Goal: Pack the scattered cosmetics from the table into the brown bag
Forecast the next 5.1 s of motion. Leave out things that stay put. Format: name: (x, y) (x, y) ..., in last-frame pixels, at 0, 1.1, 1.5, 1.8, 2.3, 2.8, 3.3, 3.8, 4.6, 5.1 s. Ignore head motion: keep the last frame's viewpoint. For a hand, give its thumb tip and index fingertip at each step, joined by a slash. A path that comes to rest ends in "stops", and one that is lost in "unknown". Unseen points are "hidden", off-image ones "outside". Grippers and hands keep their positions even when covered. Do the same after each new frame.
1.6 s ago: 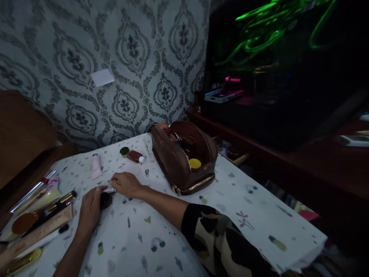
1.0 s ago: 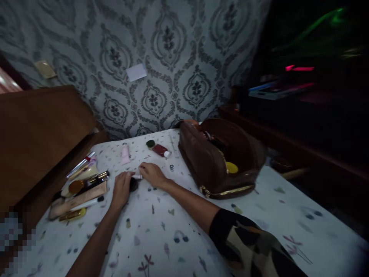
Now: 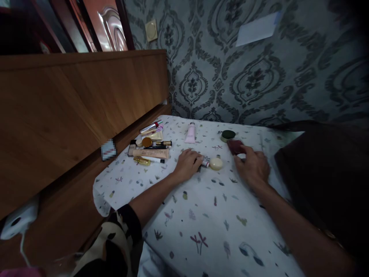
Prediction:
dark red bottle with white cap: (237, 148) (257, 198) (248, 189) (246, 187) (243, 197) (254, 199) hidden outside outside outside
left hand: (202, 157)/(204, 161) (253, 221)/(270, 191) (248, 216)/(247, 175) (239, 201)/(240, 171) (239, 206)/(244, 187) (242, 200)/(249, 185) outside outside outside outside
right hand: (236, 155)/(241, 147) (249, 208)/(254, 183) (252, 206)/(253, 184) (255, 198)/(258, 183) (262, 205)/(256, 195) (273, 204)/(269, 199) unknown

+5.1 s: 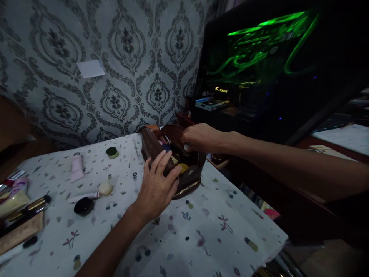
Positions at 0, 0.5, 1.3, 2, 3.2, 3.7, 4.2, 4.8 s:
left hand: (174, 177)/(181, 168) (172, 180)/(184, 172) (171, 181)/(186, 178) (171, 180)/(186, 177) (169, 181)/(188, 179) (164, 181)/(188, 173) (127, 191)/(131, 173) (93, 206)/(94, 192)
right hand: (189, 146)/(188, 145) (187, 148)/(188, 147) (204, 171)/(206, 177) (188, 151)/(184, 151) (201, 171)/(203, 176) (205, 157)/(199, 165) unknown

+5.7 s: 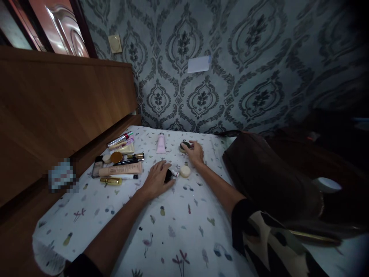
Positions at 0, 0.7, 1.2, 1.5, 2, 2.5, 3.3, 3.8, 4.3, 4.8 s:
small jar with dark green lid: (186, 145) (188, 155) (187, 155) (188, 162) stops
red jar with gold lid: (116, 158) (116, 158) (116, 158) (116, 158) (116, 158) (124, 156) (136, 154) (133, 156) (135, 157) (140, 168)
beige cosmetic tube: (122, 169) (122, 169) (122, 169) (122, 169) (122, 169) (122, 169) (112, 168) (106, 171) (115, 175) (110, 174)
thin white brush with black tip: (124, 176) (124, 176) (124, 176) (124, 176) (124, 176) (124, 176) (131, 181) (125, 190) (117, 191) (117, 191)
black and gold lipstick: (135, 156) (135, 156) (135, 156) (135, 156) (135, 156) (135, 156) (147, 157) (148, 158) (152, 153) (150, 156)
black mascara tube: (129, 162) (129, 162) (129, 162) (129, 162) (129, 162) (129, 162) (143, 164) (141, 164) (155, 165) (155, 167)
left hand: (172, 180)/(172, 167) (171, 179)/(169, 164) (173, 179)/(167, 166) (171, 178)/(164, 162) (178, 176)/(170, 166) (129, 155)/(124, 148) (146, 168)/(135, 147) (137, 169)/(136, 154) (151, 160)/(152, 156) (138, 154)/(134, 149)
right hand: (183, 144)/(188, 142) (194, 139)/(187, 146) (191, 147)/(188, 152) (193, 153)/(189, 160) (192, 157)/(188, 157) stops

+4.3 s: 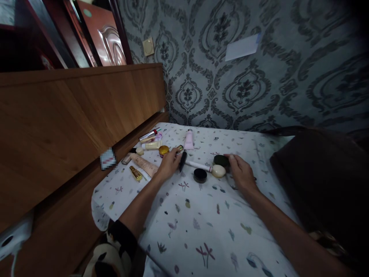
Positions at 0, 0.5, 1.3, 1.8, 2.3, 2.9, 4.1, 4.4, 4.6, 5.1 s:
red jar with gold lid: (164, 151) (168, 161) (174, 180) (228, 208) (250, 211) (261, 219) (259, 221) (263, 215) (254, 220) (233, 200)
left hand: (178, 155)/(180, 151) (167, 148)/(163, 144) (181, 163)/(170, 173) (217, 199)/(219, 197) (245, 194)/(249, 188) (273, 190)/(265, 199) (267, 208)/(268, 213) (285, 226)/(288, 226) (272, 209)/(272, 213) (193, 178)/(197, 179)
right hand: (229, 154)/(221, 157) (229, 155)/(221, 156) (238, 154)/(228, 154) (235, 186)/(220, 186) unknown

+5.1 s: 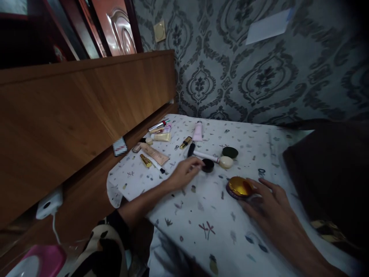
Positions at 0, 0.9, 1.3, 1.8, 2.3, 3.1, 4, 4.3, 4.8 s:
foundation bottle with black cap: (138, 145) (144, 145) (151, 148) (151, 149) (149, 159) (145, 178) (157, 175) (164, 176) (161, 186)
gold lipstick: (146, 161) (146, 161) (146, 161) (146, 161) (146, 161) (164, 169) (163, 182) (179, 185) (212, 186)
beige cosmetic tube: (155, 154) (155, 154) (164, 158) (167, 156) (177, 153) stops
left hand: (201, 166)/(205, 168) (147, 149)/(145, 145) (156, 153)/(153, 148) (159, 152)/(154, 146) (154, 143)/(155, 143) (159, 165)/(156, 163) (157, 180)/(158, 166) (173, 190)/(170, 173) (204, 186)/(197, 173)
right hand: (240, 196)/(244, 181) (250, 198)/(249, 186) (247, 199)/(247, 184) (249, 200)/(248, 184) (250, 199)/(248, 185) (250, 199)/(248, 185) (252, 201)/(248, 185) stops

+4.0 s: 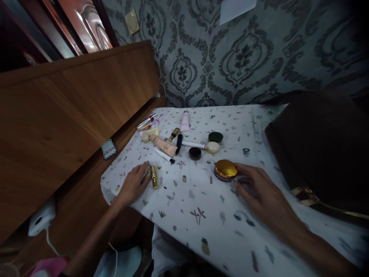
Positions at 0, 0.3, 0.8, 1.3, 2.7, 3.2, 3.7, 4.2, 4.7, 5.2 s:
foundation bottle with black cap: (147, 171) (152, 171) (151, 181) (151, 181) (184, 198) (207, 206) (219, 204) (250, 198) (255, 190) (277, 203)
gold lipstick: (155, 177) (170, 178) (201, 172) (201, 165) (205, 160) stops
left hand: (148, 176)/(148, 163) (164, 183)/(160, 167) (192, 174)/(185, 163) (198, 178)/(202, 174) (183, 205)/(187, 192) (201, 210)/(204, 197) (213, 207)/(200, 197) (251, 172)/(243, 181) (265, 193)/(249, 171) (280, 210)/(261, 189)
right hand: (235, 180)/(232, 166) (235, 180)/(232, 166) (237, 181)/(232, 166) (236, 181)/(232, 166) (250, 182)/(250, 165) (233, 200)/(227, 188) (216, 210)/(214, 197) (223, 202)/(226, 185) (248, 213)/(249, 207) (279, 210)/(267, 183)

